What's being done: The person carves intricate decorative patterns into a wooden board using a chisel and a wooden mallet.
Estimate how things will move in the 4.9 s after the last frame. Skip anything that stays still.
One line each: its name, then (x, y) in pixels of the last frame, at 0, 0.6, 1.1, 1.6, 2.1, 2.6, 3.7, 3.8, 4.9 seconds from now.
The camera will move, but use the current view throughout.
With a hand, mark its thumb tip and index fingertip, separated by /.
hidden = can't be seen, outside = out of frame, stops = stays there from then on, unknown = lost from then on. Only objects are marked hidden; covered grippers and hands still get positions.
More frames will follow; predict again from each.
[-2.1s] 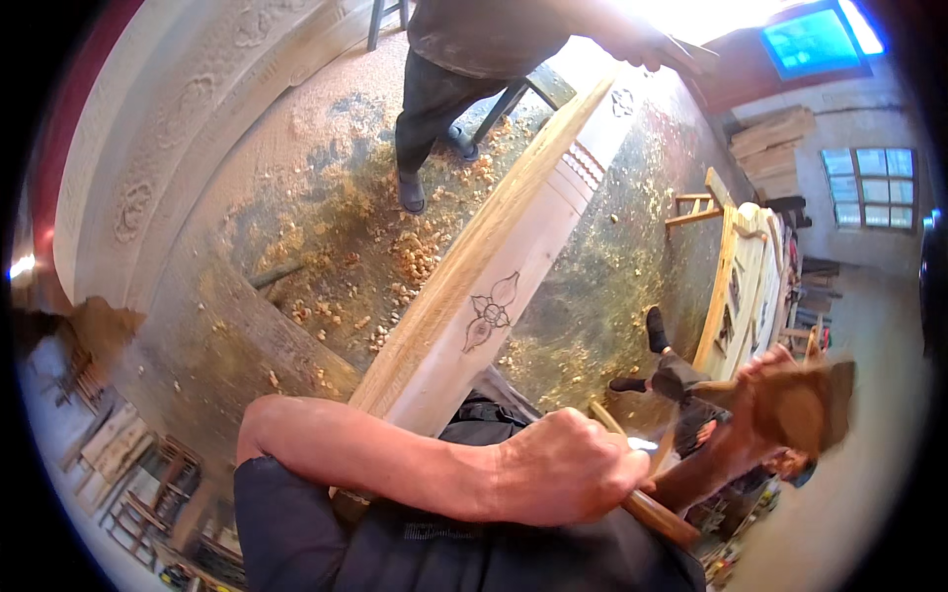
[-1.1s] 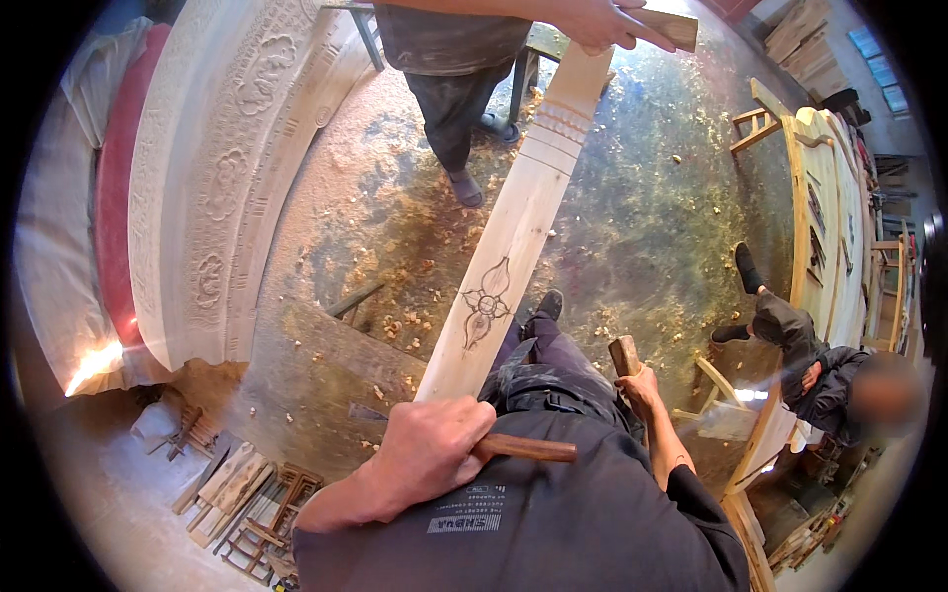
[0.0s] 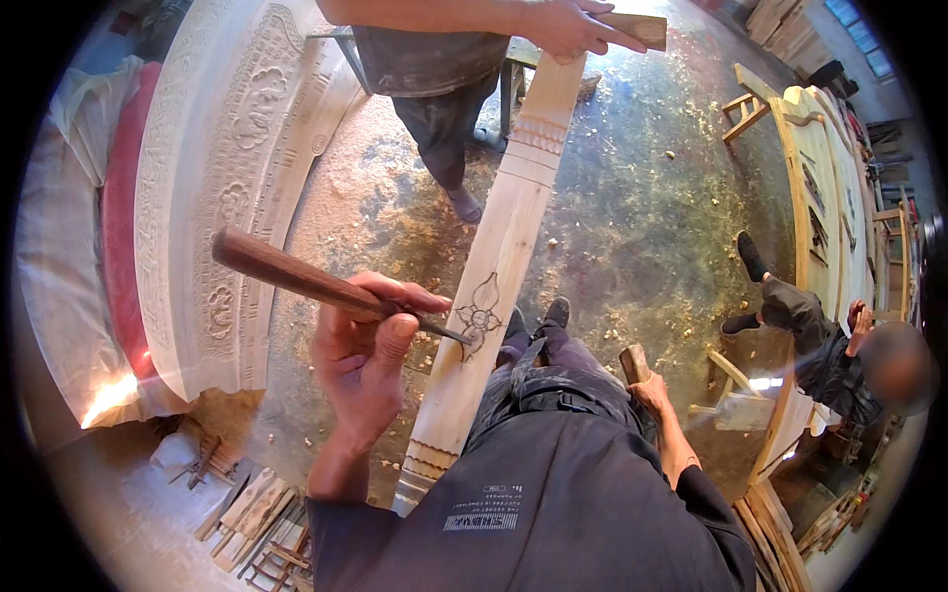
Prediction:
wooden-handled chisel: (355, 299) (348, 258) (382, 212) (427, 176) (444, 169) (426, 180) (445, 171) (446, 171) (435, 183)
wooden mallet: (640, 380) (639, 376) (638, 377) (637, 376) (646, 338) (621, 357) (623, 353) (623, 353) (719, 221)
left hand: (413, 318)/(399, 283) (426, 288)/(417, 277) (454, 268)/(444, 260) (471, 258)/(455, 249) (475, 251)/(460, 237) (466, 247)/(461, 237) (476, 248)/(461, 234) (476, 248)/(461, 234) (476, 260)/(454, 247)
right hand: (631, 386)/(636, 378) (629, 385)/(635, 373) (628, 385)/(636, 374) (627, 386)/(636, 373) (634, 351)/(642, 332) (614, 368)/(621, 348) (615, 366)/(622, 348) (615, 366)/(621, 348) (680, 235)/(716, 186)

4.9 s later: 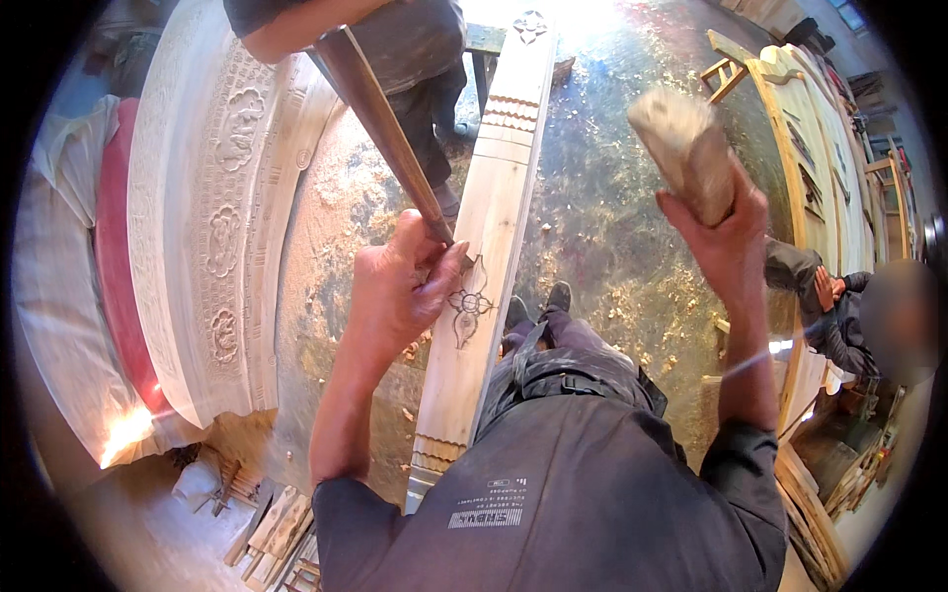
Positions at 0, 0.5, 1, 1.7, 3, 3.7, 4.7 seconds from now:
wooden-handled chisel: (410, 175) (326, 251) (327, 270) (328, 282) hidden (412, 205) (392, 264)
wooden mallet: (702, 178) (674, 127) (622, 142) (476, 150) (163, 340) (416, 80) hidden
left hand: (460, 246)/(437, 235) (425, 264)/(410, 258) (431, 276)/(418, 274) (434, 276)/(418, 276) (452, 301)/(419, 265) (459, 193)/(455, 239) (446, 250)/(435, 282)
right hand: (664, 197)/(694, 143) (617, 170)/(657, 72) (587, 201)/(603, 58) (519, 205)/(446, 83) (436, 176)/(333, 112) (633, 118)/(571, 42) outside

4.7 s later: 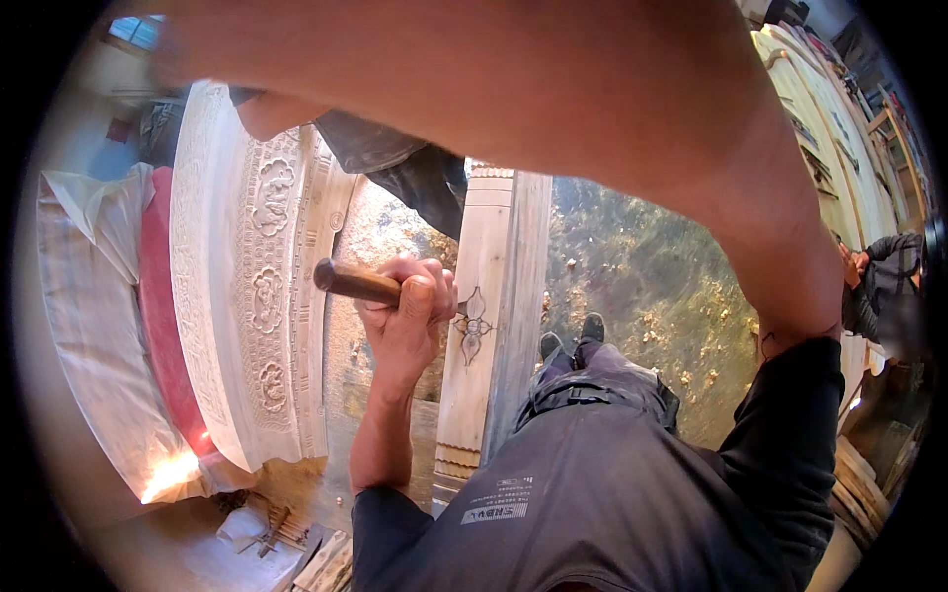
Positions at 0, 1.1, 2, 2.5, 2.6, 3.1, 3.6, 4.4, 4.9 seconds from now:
wooden-handled chisel: (388, 292) (367, 319) (364, 308) (379, 259) (374, 262) (373, 262) (385, 267) (400, 250) (285, 298)
wooden mallet: hidden (338, 218) (312, 148) (493, 47) (459, 103) (352, 141) (373, 48) (521, 21) (640, 128)
left hand: (419, 277)/(424, 304) (370, 287)/(388, 328) (363, 259)/(386, 312) (391, 213)/(398, 277) (389, 216)/(394, 279) (388, 221)/(398, 283) (412, 224)/(412, 279) (440, 214)/(433, 264) (271, 260)/(315, 303)
right hand: (359, 126)/(312, 120) (348, 165)/(275, 155) (353, 124)/(299, 112) (350, 68)/(337, 48) (349, 60)/(339, 45) (365, 103)/(346, 90) (420, 51)/(415, 32) (415, 20)/outside (605, 157)/(613, 137)

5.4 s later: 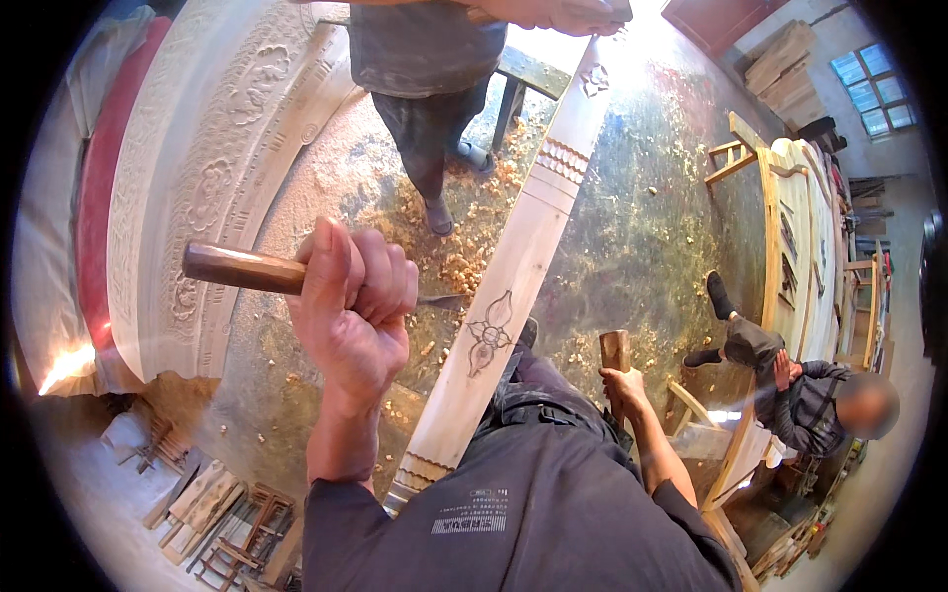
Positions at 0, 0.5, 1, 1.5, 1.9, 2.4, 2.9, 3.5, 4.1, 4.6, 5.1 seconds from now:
wooden-handled chisel: (314, 280) (361, 270) (374, 267) (442, 269) (442, 257) (435, 268) (446, 270) (458, 238) (473, 231) (371, 280) (425, 283)
wooden mallet: (616, 370) (601, 381) (602, 387) (637, 299) (805, 166) hidden (589, 56) (804, 142) (683, 265) (649, 293) (601, 381)
left hand: (317, 218)/(342, 300) (359, 205)/(382, 292) (373, 200)/(394, 289) (491, 215)/(464, 288) (490, 199)/(456, 275) (473, 206)/(451, 288) (480, 204)/(457, 287) (498, 184)/(465, 267) (526, 181)/(474, 260) (304, 227)/(381, 261) (396, 262)/(439, 282)
right hand: (602, 370)/(606, 375) (586, 387)/(591, 390) (590, 393)/(595, 394) (621, 304)/(637, 292) (729, 61)/outside outside (611, 47)/outside (776, 24)/outside (693, 69)/outside (625, 294)/(638, 273) (587, 392)/(596, 385)

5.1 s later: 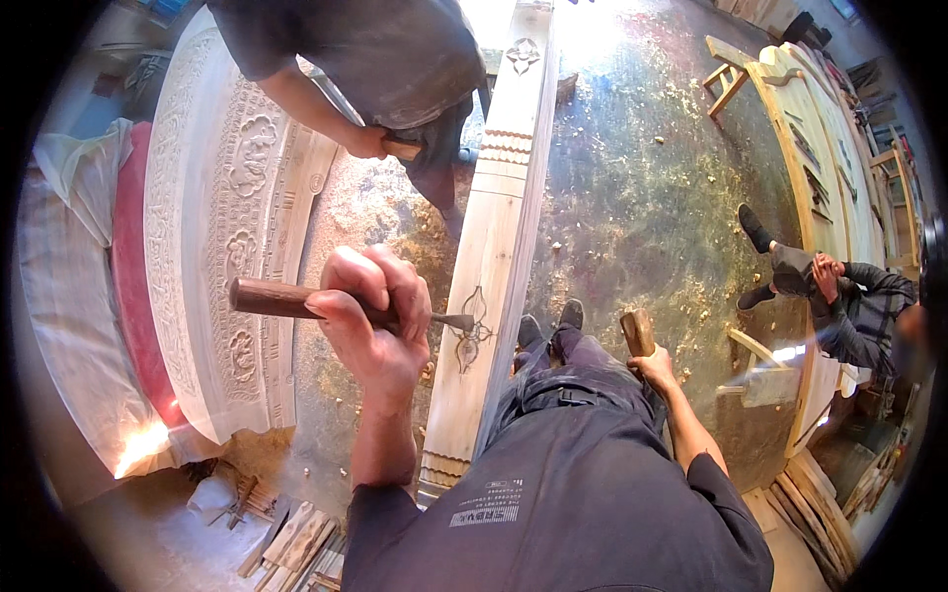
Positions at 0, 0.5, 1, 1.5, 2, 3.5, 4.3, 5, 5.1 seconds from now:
wooden-handled chisel: (348, 306) (337, 315) (343, 308) (349, 299) (358, 276) (360, 288) (411, 289) (561, 358) (561, 358)
left hand: (304, 299)/(376, 301) (294, 274)/(358, 312) (303, 266)/(368, 305) (314, 257)/(372, 301) (343, 230)/(387, 280) (355, 241)/(394, 289) (454, 241)/(453, 282) (622, 335)/(559, 329) (622, 336)/(559, 330)
right hand: (631, 362)/(640, 354) (632, 366)/(639, 356) (633, 367)/(640, 358) (633, 367)/(639, 358) (632, 367)/(640, 357) (631, 365)/(639, 355) (632, 362)/(640, 353) (660, 369)/(667, 358) (660, 370)/(667, 358)

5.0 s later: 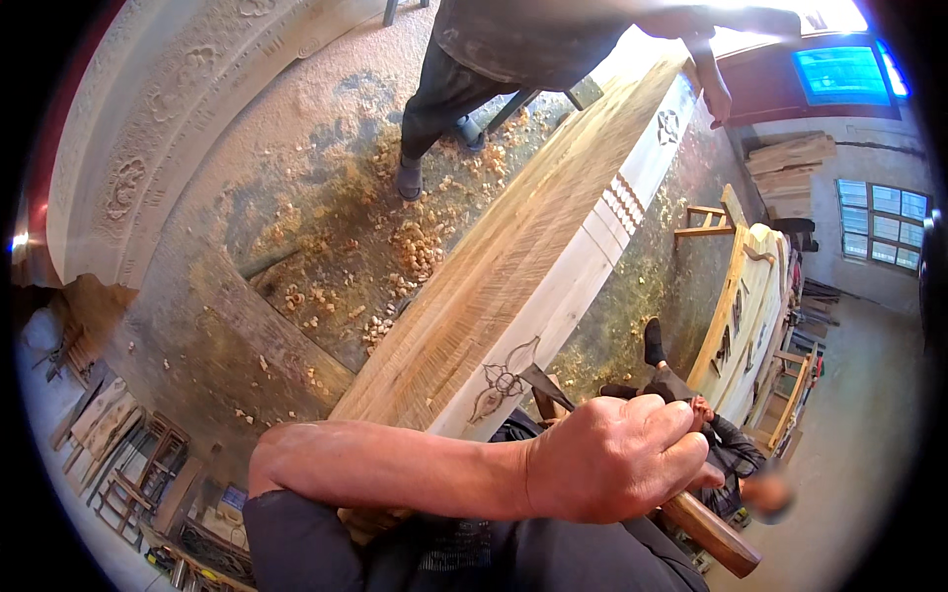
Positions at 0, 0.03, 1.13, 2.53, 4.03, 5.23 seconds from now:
wooden-handled chisel: (644, 474) (644, 474) (590, 424) (560, 416) (609, 524) (647, 472)
wooden mallet: (548, 403) (548, 403) (784, 343) hidden (643, 365) hidden
left hand: (707, 476)/(670, 456) (706, 476)/(669, 457) (673, 376)/(581, 389) (646, 358)/(554, 385) (647, 527)/(613, 516) (689, 478)/(652, 465)
right hand: (543, 427)/(550, 419) (542, 428)/(550, 419) (761, 353)/(815, 319) (842, 372)/(872, 355) (624, 359)/(634, 358) (576, 387)/(581, 377)

